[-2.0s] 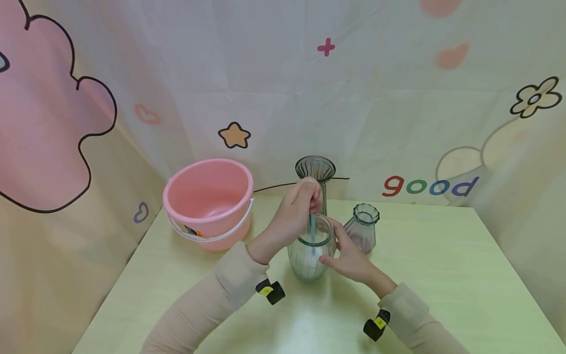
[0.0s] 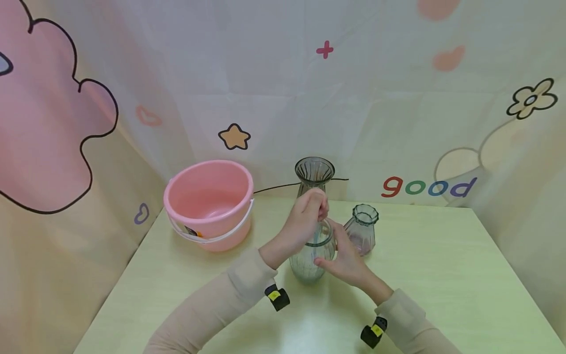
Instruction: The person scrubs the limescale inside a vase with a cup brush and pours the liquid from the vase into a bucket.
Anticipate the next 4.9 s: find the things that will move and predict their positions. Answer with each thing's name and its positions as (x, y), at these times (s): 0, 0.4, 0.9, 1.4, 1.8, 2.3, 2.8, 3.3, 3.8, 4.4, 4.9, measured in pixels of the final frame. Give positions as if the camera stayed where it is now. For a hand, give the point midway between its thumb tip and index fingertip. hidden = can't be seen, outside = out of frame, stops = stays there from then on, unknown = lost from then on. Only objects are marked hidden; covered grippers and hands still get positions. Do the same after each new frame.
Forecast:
cup brush with blue handle and white sponge head: (315, 241) (318, 218) (318, 223) (314, 245) (314, 245) (314, 241) (317, 217) (316, 224) (317, 244) (322, 238) (324, 229)
left hand: (322, 200) (319, 174) (318, 184) (323, 208) (323, 207) (320, 203) (316, 169) (314, 180) (324, 207) (329, 196) (329, 188)

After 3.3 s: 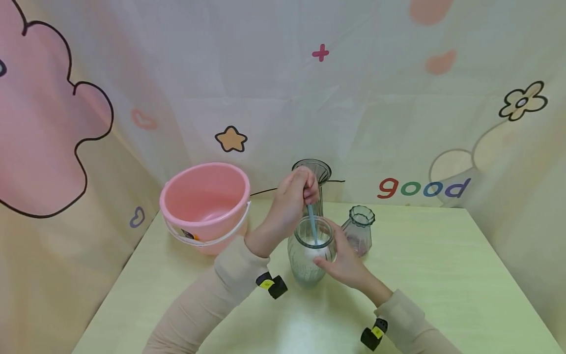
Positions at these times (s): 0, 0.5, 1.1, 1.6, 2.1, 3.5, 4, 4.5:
cup brush with blue handle and white sponge head: (313, 225) (315, 245) (319, 239) (321, 230) (315, 248) (318, 226) (315, 243) (313, 247)
left hand: (311, 182) (321, 209) (325, 198) (326, 190) (325, 211) (321, 181) (321, 203) (321, 211)

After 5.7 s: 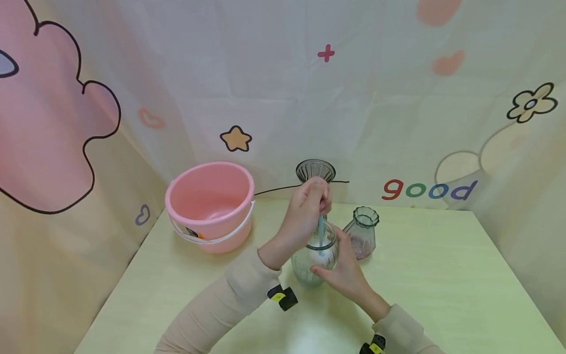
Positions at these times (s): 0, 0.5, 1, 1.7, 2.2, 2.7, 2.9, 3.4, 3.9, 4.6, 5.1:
cup brush with blue handle and white sponge head: (321, 232) (317, 246) (317, 245) (323, 221) (321, 238) (317, 245) (316, 245) (320, 234) (322, 227) (315, 247) (315, 247)
left hand: (324, 192) (324, 207) (325, 208) (327, 177) (327, 194) (325, 205) (326, 205) (326, 188) (325, 180) (324, 209) (326, 208)

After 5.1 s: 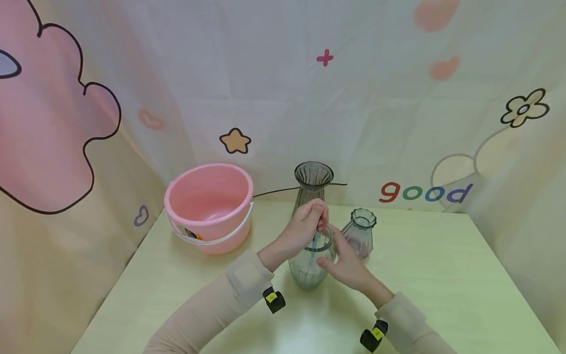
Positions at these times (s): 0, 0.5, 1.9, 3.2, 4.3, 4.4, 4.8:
cup brush with blue handle and white sponge head: (313, 248) (317, 223) (312, 248) (316, 221) (313, 246) stops
left hand: (324, 209) (321, 179) (321, 209) (316, 173) (321, 207) stops

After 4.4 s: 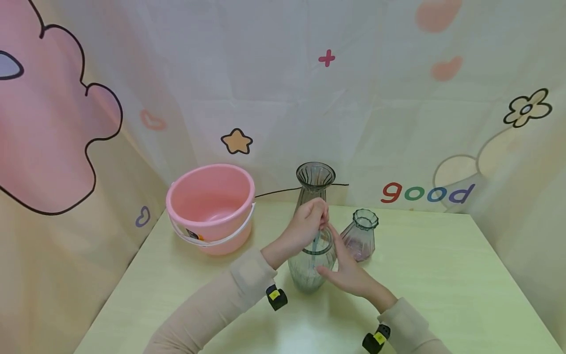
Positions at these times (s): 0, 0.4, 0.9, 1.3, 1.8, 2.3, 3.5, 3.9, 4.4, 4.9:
cup brush with blue handle and white sponge head: (315, 248) (315, 247) (318, 230) (319, 226) (318, 240) (315, 248) (319, 224) (320, 236) (315, 249) (313, 237)
left hand: (323, 208) (324, 206) (322, 183) (321, 179) (322, 197) (323, 210) (322, 176) (324, 191) (323, 209) (317, 192)

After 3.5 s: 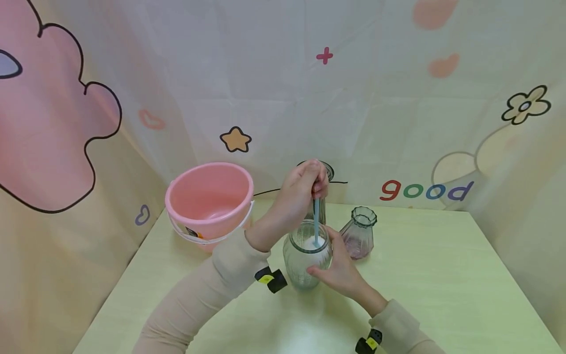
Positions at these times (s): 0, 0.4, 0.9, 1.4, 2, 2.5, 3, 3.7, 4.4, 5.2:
cup brush with blue handle and white sponge head: (317, 221) (317, 233) (312, 246) (311, 234) (302, 196) (270, 190) (256, 243) (252, 267) (258, 270) (258, 270)
left hand: (320, 173) (322, 189) (321, 207) (315, 190) (301, 141) (275, 119) (284, 184) (278, 212) (281, 224) (277, 225)
right hand: (313, 242) (313, 243) (313, 243) (314, 243) (313, 242) (315, 241) (318, 249) (312, 253) stops

